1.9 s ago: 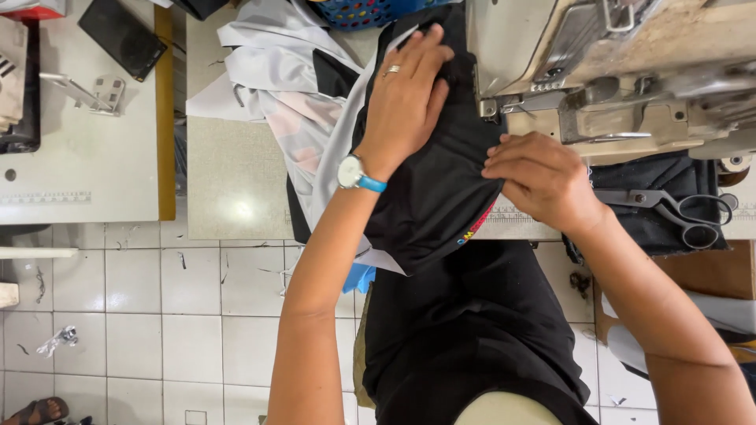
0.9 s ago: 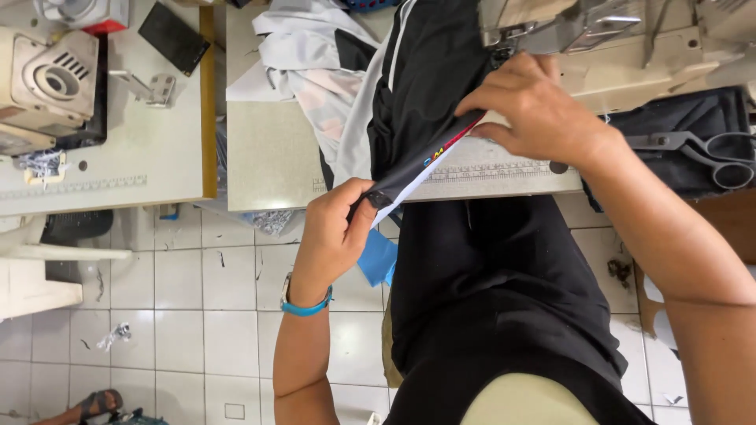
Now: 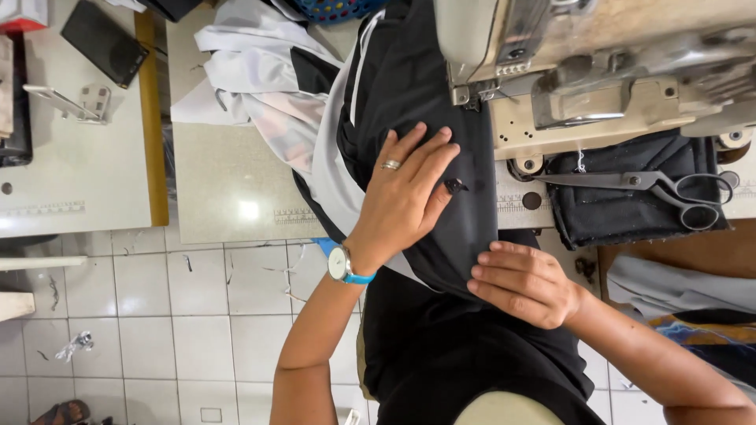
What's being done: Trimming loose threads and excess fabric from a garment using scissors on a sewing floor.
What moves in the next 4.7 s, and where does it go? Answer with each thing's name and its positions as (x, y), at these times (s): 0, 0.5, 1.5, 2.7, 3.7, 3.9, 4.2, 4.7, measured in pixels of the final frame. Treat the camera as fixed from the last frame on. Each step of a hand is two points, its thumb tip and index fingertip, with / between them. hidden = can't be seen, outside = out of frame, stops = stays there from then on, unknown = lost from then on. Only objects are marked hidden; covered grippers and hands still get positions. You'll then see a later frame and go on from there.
black and white garment: (378, 124) (357, 116) (334, 158) (366, 175) (362, 137) (360, 135) (369, 131) (362, 123)
left hand: (456, 180)/(458, 147) (431, 116)/(442, 91) (260, 275)/(260, 273) (415, 229)/(425, 199) (426, 105)/(445, 70) (429, 80)/(449, 50) (433, 35)/(448, 11) (364, 141)/(365, 132)
right hand: (494, 286)/(465, 289) (471, 223)/(462, 219) (454, 160)/(438, 140) (461, 368)/(455, 379) (480, 255)/(475, 258) (473, 227)/(472, 232) (472, 188)/(469, 193) (474, 153)/(468, 144)

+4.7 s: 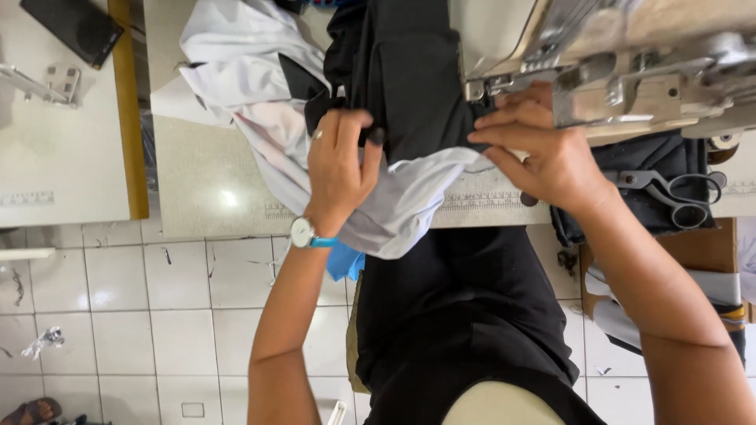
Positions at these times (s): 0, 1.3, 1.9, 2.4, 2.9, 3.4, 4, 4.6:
black and white garment: (366, 112) (378, 151) (380, 119) (361, 114) (352, 109) (354, 121) (344, 167) (392, 185)
left hand: (367, 131)/(369, 122) (463, 257)/(479, 240) (469, 191)/(471, 146) (457, 144)/(459, 111) (440, 83)/(449, 52) (331, 150)/(334, 143) (157, 321)/(166, 300) (447, 250)/(466, 229)
right hand: (480, 147)/(475, 138) (488, 314)/(464, 308) (493, 295)/(466, 282) (492, 247)/(471, 240) (485, 182)/(472, 181) (513, 153)/(471, 149) (458, 159)/(451, 136) (470, 364)/(448, 357)

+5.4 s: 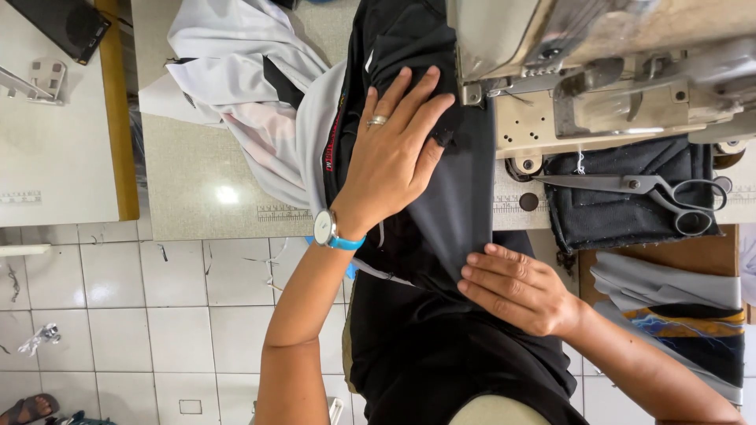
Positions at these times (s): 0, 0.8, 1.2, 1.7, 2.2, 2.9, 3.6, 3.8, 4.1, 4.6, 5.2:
black and white garment: (354, 130) (367, 144) (366, 153) (326, 193) (367, 179) (358, 145) (357, 129) (344, 129) (345, 120) (334, 127) (337, 120)
large dark metal scissors: (638, 184) (638, 184) (638, 184) (638, 184) (638, 184) (638, 184) (638, 184) (638, 184) (638, 184) (631, 194) (592, 208)
right hand: (469, 290)/(460, 283) (485, 162)/(464, 172) (506, 151)/(464, 143) (427, 195)/(420, 189) (460, 379)/(448, 376) (469, 293)/(460, 291) (475, 193)/(460, 194) (471, 164)/(457, 168) (489, 147)/(454, 150) (577, 206)/(581, 175) (520, 189)/(535, 175)

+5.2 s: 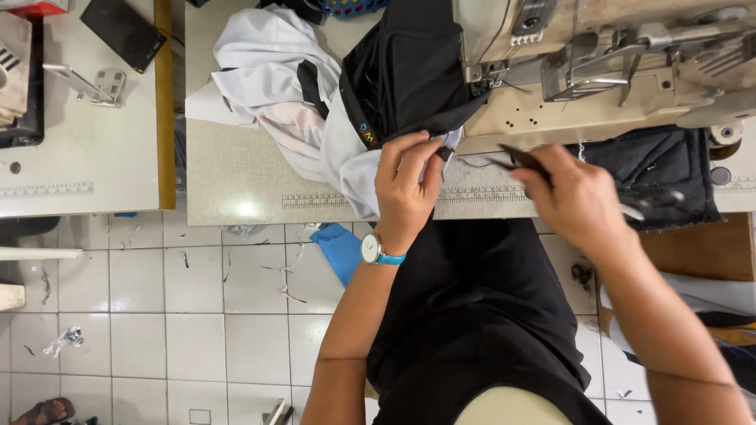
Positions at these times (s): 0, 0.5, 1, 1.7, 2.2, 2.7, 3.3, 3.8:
black and white garment: (360, 100) (358, 99) (370, 116) (377, 120) (377, 111) (368, 114) (364, 111) (363, 107)
large dark metal scissors: (591, 187) (545, 177) (584, 176) (614, 191) (602, 180) (574, 165) (624, 168) (619, 171)
left hand: (433, 149)/(437, 141) (442, 170)/(433, 158) (453, 218)/(464, 219) (534, 242)/(503, 237) (456, 154)/(464, 161) (463, 193)/(468, 192) (462, 232)/(466, 200) (480, 205)/(481, 165)
right hand: (523, 171)/(537, 158) (486, 153)/(492, 152) (532, 154)/(538, 147) (550, 169)/(566, 161) (532, 168)/(550, 154) (491, 165)/(505, 156) (553, 171)/(548, 150) (477, 210)/(478, 217)

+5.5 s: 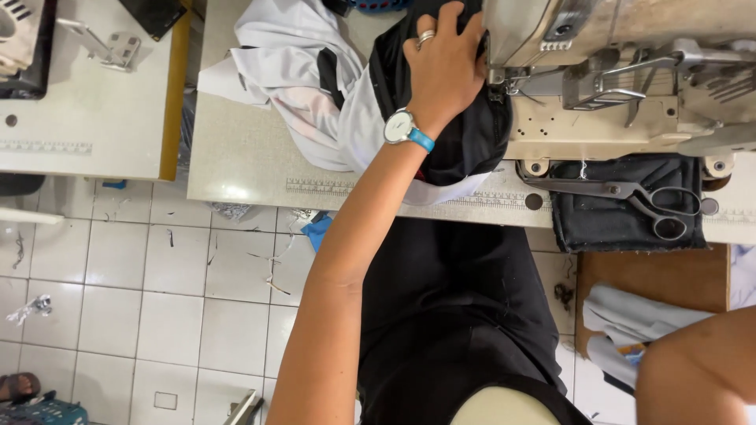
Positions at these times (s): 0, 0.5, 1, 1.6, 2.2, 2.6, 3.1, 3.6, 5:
black and white garment: (372, 100) (371, 95) (349, 81) (352, 108) (355, 107) (352, 107) (350, 109) (349, 115) (336, 156)
large dark metal scissors: (620, 190) (620, 190) (620, 190) (610, 197) (571, 196) (539, 176) (534, 216) (519, 205) (522, 258)
left hand: (479, 50)/(477, 26) (473, 50)/(475, 34) outside (429, 113)/(431, 109) (450, 108)/(459, 111) (450, 109)/(461, 111) (417, 130)/(427, 131) (387, 174)/(399, 157) (312, 213)/(303, 192)

